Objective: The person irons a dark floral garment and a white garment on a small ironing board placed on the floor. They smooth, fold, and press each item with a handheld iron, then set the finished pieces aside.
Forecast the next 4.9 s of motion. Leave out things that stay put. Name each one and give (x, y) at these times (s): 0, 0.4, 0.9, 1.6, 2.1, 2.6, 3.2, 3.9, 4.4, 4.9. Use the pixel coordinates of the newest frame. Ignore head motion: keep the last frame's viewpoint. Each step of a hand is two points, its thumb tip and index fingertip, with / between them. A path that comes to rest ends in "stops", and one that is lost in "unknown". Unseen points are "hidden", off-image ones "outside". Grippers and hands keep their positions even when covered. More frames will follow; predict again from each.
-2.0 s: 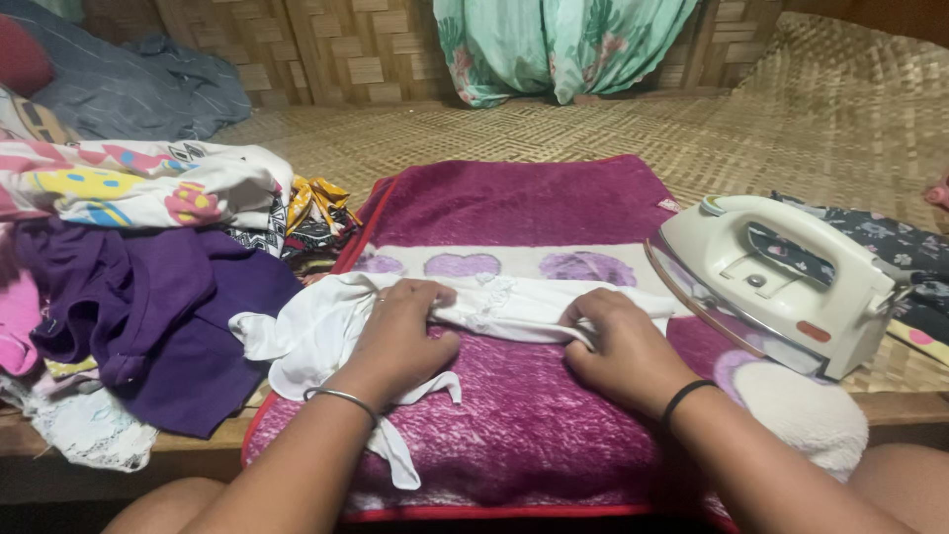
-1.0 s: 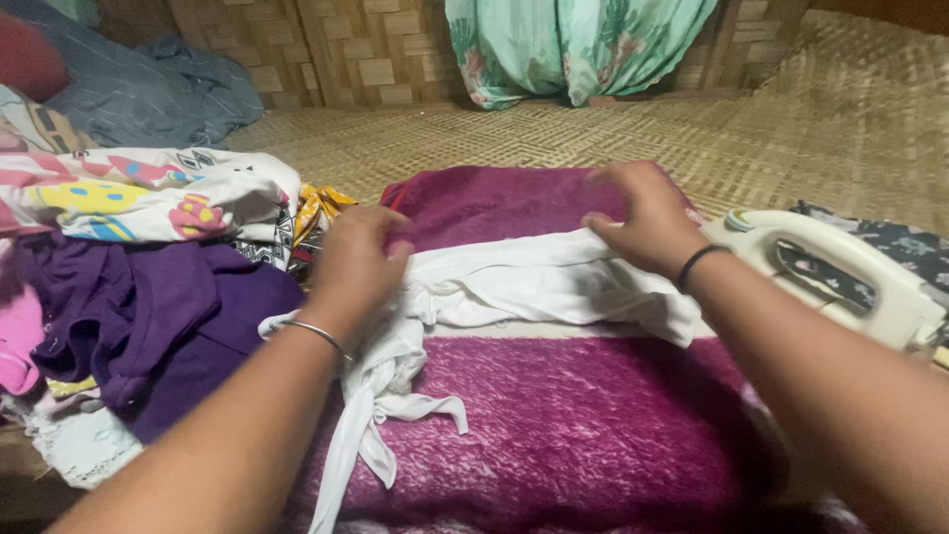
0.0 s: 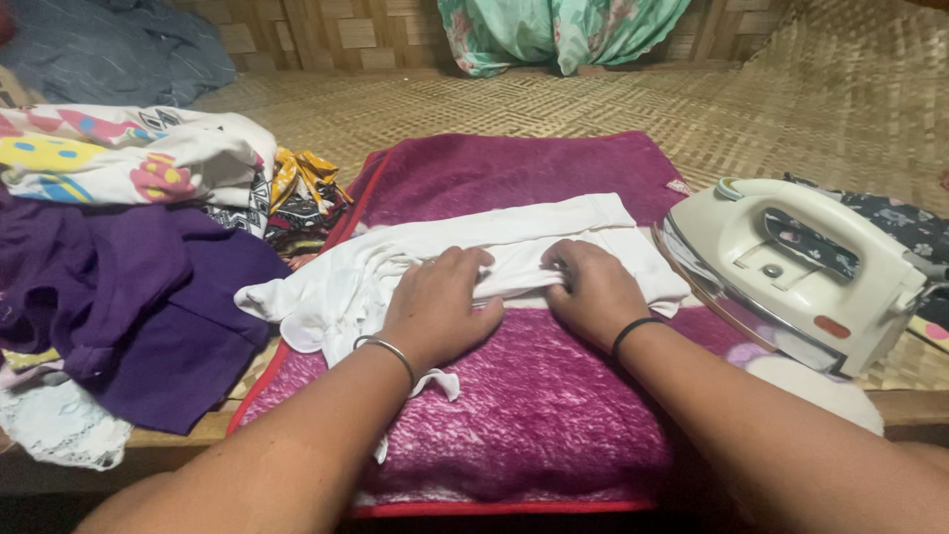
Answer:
white garment: (482, 240) (486, 241) (503, 235) (479, 187) (481, 243) (491, 243) (489, 243) (444, 225) (448, 281) (448, 262)
cream clothes iron: (786, 279) (786, 279) (786, 279) (786, 279) (786, 279) (751, 252) (644, 260) (556, 253) (475, 218) (529, 216)
left hand: (497, 300)/(488, 271) (383, 277)/(387, 255) (351, 120)/(369, 139) (329, 189)/(347, 169) (339, 259)/(326, 250) (389, 269)/(367, 243) (381, 271)/(357, 238) (339, 263)/(332, 232) (338, 268)/(319, 229) (337, 265)/(319, 227)
right hand: (552, 285)/(550, 263) (671, 239)/(648, 222) (643, 162)/(623, 171) (641, 225)/(620, 207) (682, 295)/(654, 271) (729, 206)/(720, 163) (628, 227)/(633, 213) (560, 225)/(544, 210) (491, 183)/(476, 162) (533, 189)/(521, 172)

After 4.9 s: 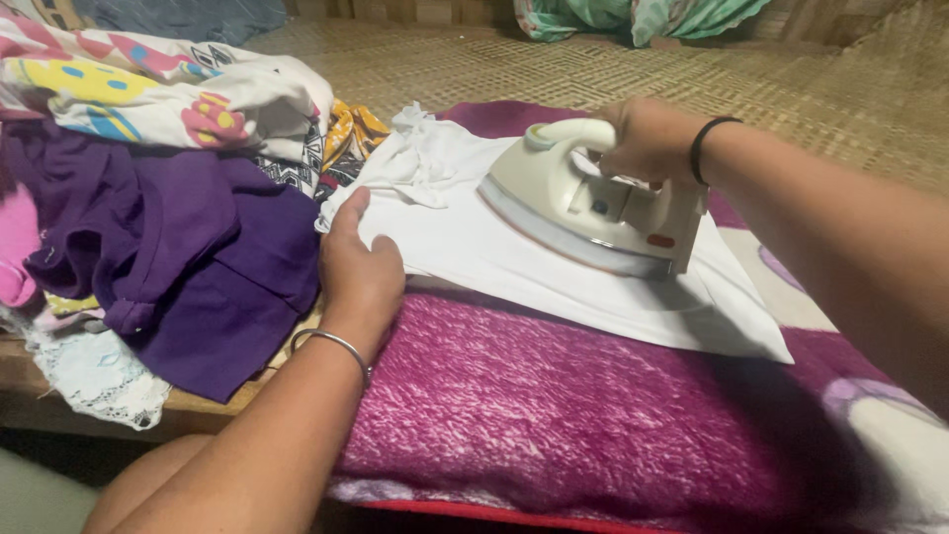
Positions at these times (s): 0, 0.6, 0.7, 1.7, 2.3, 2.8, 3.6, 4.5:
white garment: (497, 245) (500, 224) (518, 222) (521, 215) (525, 271) (524, 277) (457, 198) (463, 205)
cream clothes iron: (596, 202) (648, 253) (676, 247) (674, 243) (554, 194) (560, 205) (585, 241) (594, 243)
left hand: (379, 238)/(363, 194) (374, 242)/(360, 197) (373, 242)/(358, 197) (440, 248)/(405, 210) (432, 250)/(385, 194) (432, 252)/(387, 198) (431, 247)/(387, 201) (422, 249)/(385, 202)
right hand: (601, 171)/(588, 151) (659, 204)/(652, 181) (680, 198)/(677, 173) (700, 201)/(685, 182) (558, 158)/(543, 136) (567, 168)/(546, 149) (598, 206)/(574, 178) (605, 198)/(592, 170)

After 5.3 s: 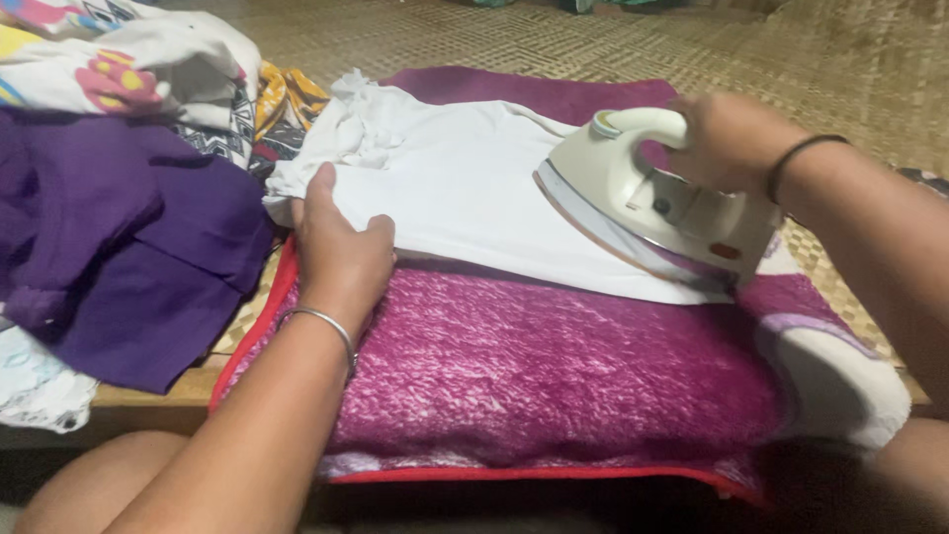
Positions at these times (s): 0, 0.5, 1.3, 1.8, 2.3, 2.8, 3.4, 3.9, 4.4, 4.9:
white garment: (482, 185) (493, 188) (489, 193) (484, 188) (481, 178) (478, 193) (474, 269) (494, 257) (476, 281) (445, 301)
cream clothes iron: (657, 200) (668, 171) (793, 228) (823, 232) stops
left hand: (381, 215)/(321, 162) (376, 214)/(315, 164) (370, 216)/(314, 174) (391, 224)/(360, 182) (367, 218)/(316, 156) (385, 230)/(356, 193) (330, 235)/(299, 199) (314, 217)/(304, 220) (300, 225)/(259, 203) (329, 242)/(257, 192)
right hand: (654, 162)/(672, 139) (678, 133)/(693, 114) (805, 189)/(830, 169) (619, 234)/(629, 173) (662, 267)/(629, 242) (673, 254)/(619, 238) (582, 245)/(596, 171) (708, 191)/(689, 193) (545, 233)/(554, 203) (424, 206)/(405, 190)

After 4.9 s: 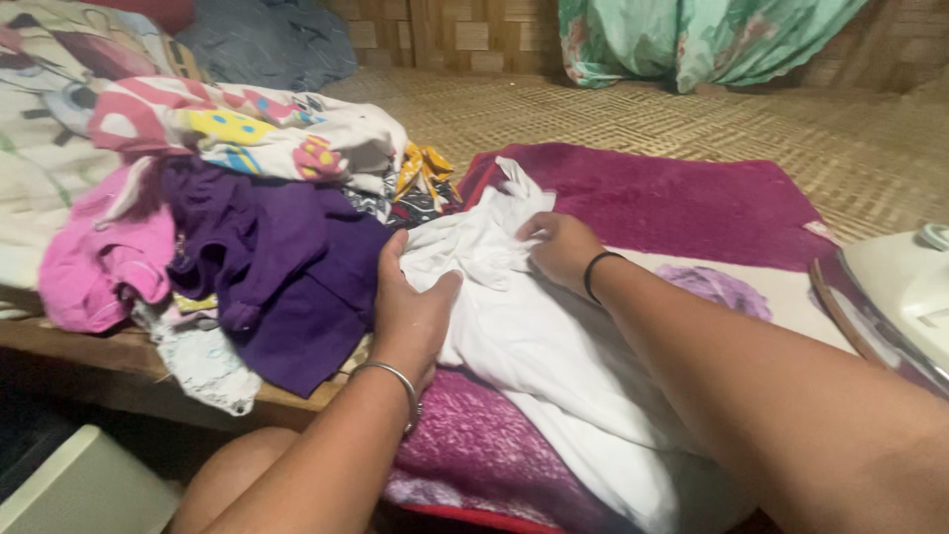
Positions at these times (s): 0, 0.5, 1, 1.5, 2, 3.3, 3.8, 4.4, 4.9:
white garment: (541, 341) (646, 319) (660, 266) (659, 269) (632, 259) (638, 310) stops
cream clothes iron: (904, 304) (904, 304) (904, 304) (904, 304) (904, 304) (916, 301) (847, 245) (744, 284) (702, 231)
left hand: (459, 277)/(406, 232) (540, 243)/(554, 215) (528, 213)/(507, 189) (633, 331)/(580, 327) (562, 280)/(571, 251) (643, 300)/(620, 245) (636, 298)/(595, 247) (610, 288)/(567, 241) (606, 299)/(563, 249)
right hand: (532, 254)/(515, 239) (744, 180)/(711, 194) (695, 230)/(704, 207) (699, 378)/(691, 314) (739, 340)/(743, 285) (921, 247)/(924, 199) (856, 199)/(850, 167) (735, 243)/(730, 200) (706, 196)/(704, 166)

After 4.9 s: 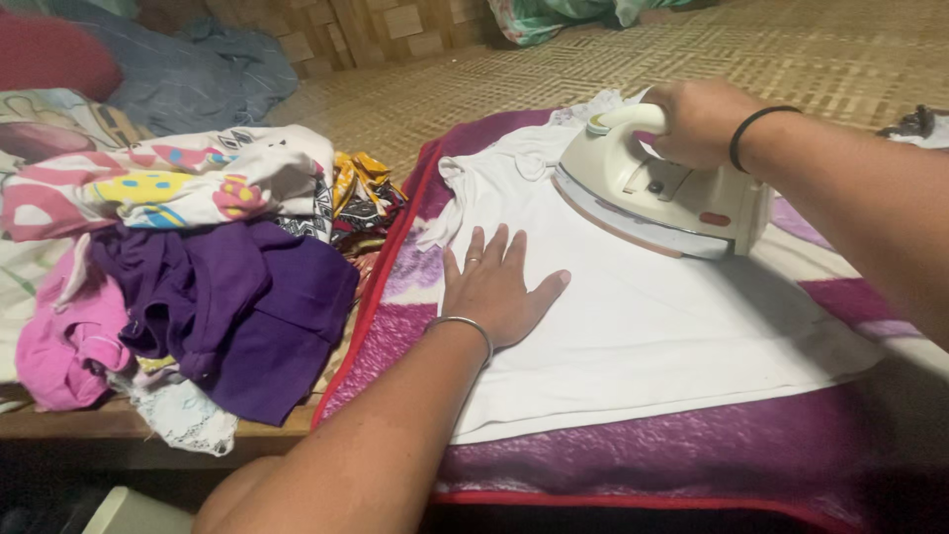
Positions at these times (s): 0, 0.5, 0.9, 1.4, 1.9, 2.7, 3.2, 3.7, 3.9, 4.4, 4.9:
cream clothes iron: (657, 184) (684, 252) (628, 225) (614, 211) (719, 232) (676, 185) (639, 231) (621, 189) (625, 188) (636, 219) (702, 245)
left hand: (561, 278)/(513, 232) (470, 239)/(438, 217) (480, 259)/(448, 251) (459, 252)/(445, 256) (445, 253)/(450, 232) (440, 250)/(436, 225) (440, 249)/(435, 226) (453, 244)/(447, 222) (452, 246)/(445, 226) stops
right hand: (653, 147)/(647, 114) (677, 213)/(657, 189) (642, 186)/(614, 152) (624, 178)/(599, 157) (720, 190)/(711, 164) (658, 150)/(672, 126) (652, 192)/(631, 168) (635, 153)/(623, 129) (632, 151)/(610, 124) (656, 178)/(639, 166) (714, 201)/(709, 161)

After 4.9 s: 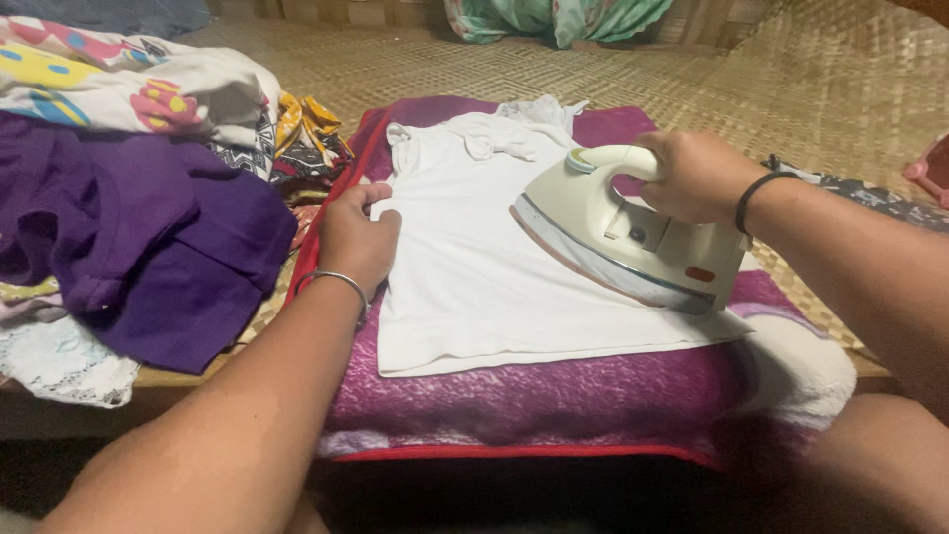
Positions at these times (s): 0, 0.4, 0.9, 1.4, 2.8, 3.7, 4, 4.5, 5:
cream clothes iron: (630, 230) (619, 184) (617, 197) (630, 213) (604, 217) (614, 231) (600, 197) (585, 184) (549, 200)
left hand: (395, 212)/(388, 191) (395, 212)/(388, 190) (392, 208)/(387, 191) (395, 209)/(392, 194) (393, 218)/(387, 197) (402, 220)/(395, 197) (408, 230)/(409, 197) (396, 219)/(390, 182) (387, 212)/(377, 179)
right hand: (642, 192)/(639, 158) (613, 154)/(627, 128) (608, 159)/(621, 148) (632, 174)/(641, 144) (621, 178)/(612, 142) (629, 195)/(614, 166) (601, 163)/(607, 129) (587, 153)/(583, 129) (569, 162)/(551, 144)

